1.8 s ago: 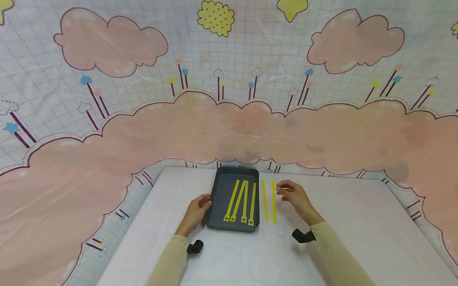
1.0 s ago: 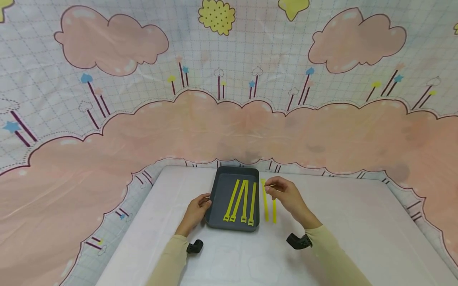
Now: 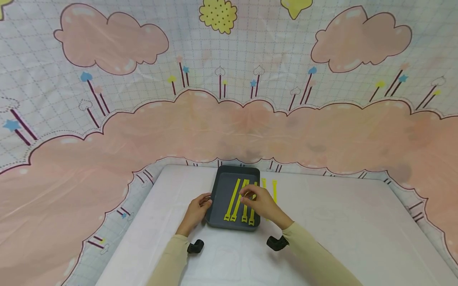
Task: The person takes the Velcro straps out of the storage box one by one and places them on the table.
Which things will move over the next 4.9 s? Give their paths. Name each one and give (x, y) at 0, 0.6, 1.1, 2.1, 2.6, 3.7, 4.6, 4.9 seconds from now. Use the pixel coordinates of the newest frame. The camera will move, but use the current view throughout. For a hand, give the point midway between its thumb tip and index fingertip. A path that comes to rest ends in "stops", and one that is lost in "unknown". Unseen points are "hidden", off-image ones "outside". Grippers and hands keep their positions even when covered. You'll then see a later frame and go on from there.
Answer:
yellow Velcro strap: (233, 199) (233, 199) (233, 199) (231, 200) (229, 199) (223, 196) (231, 189) (231, 189)
right hand: (235, 198) (224, 200) (223, 197) (223, 196) (222, 196) (218, 193) (226, 189) (228, 189)

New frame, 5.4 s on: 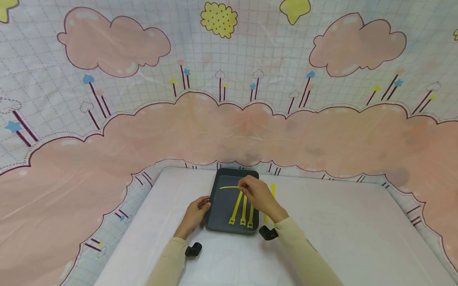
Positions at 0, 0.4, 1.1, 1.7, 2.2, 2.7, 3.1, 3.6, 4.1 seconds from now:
yellow Velcro strap: (238, 188) (249, 190) (261, 192) (272, 197) (282, 198) (285, 198) (283, 199) stops
right hand: (235, 188) (242, 186) (257, 190) (268, 194) (277, 194) (281, 194) (279, 196) (280, 199) (280, 200)

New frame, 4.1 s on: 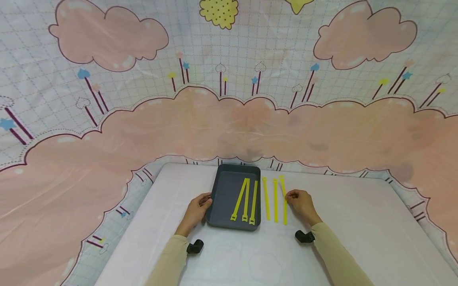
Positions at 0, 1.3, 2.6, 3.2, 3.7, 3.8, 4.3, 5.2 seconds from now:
right hand: (282, 197) (283, 191) (264, 192) (249, 194) (240, 194) (238, 194) (232, 198) (229, 200)

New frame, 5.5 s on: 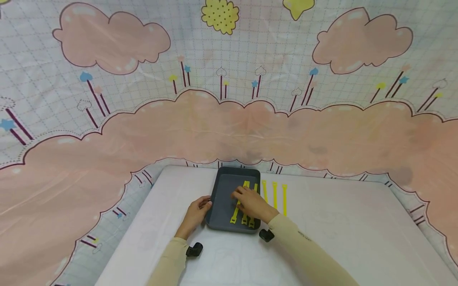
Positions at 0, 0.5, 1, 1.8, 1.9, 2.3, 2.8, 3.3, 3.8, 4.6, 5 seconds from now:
yellow Velcro strap: (238, 203) (238, 203) (238, 203) (238, 205) (237, 205) (237, 206) (236, 204) (231, 199) (236, 190) (250, 191) (255, 193)
right hand: (229, 203) (228, 203) (229, 203) (230, 203) (230, 203) (229, 204) (227, 203) (227, 196) (229, 191) (240, 186) (247, 184)

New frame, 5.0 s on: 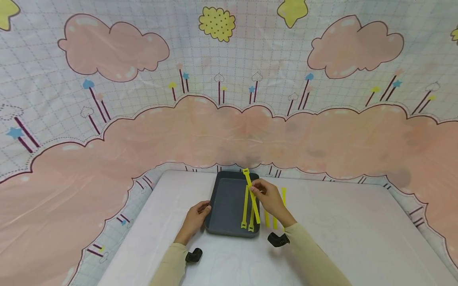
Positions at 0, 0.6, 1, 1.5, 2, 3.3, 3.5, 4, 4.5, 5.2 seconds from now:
yellow Velcro strap: (253, 195) (262, 199) (269, 202) (280, 206) (292, 205) (294, 207) (295, 208) (294, 209) stops
right hand: (246, 187) (256, 191) (264, 195) (276, 197) (287, 196) (290, 199) stops

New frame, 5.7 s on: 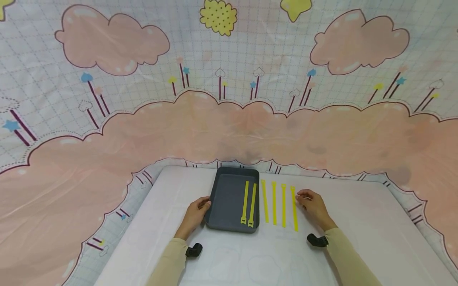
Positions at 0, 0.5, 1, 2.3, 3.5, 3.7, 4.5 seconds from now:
right hand: (292, 195) (290, 191) (286, 193) (267, 198) (245, 209) (243, 210) (241, 207)

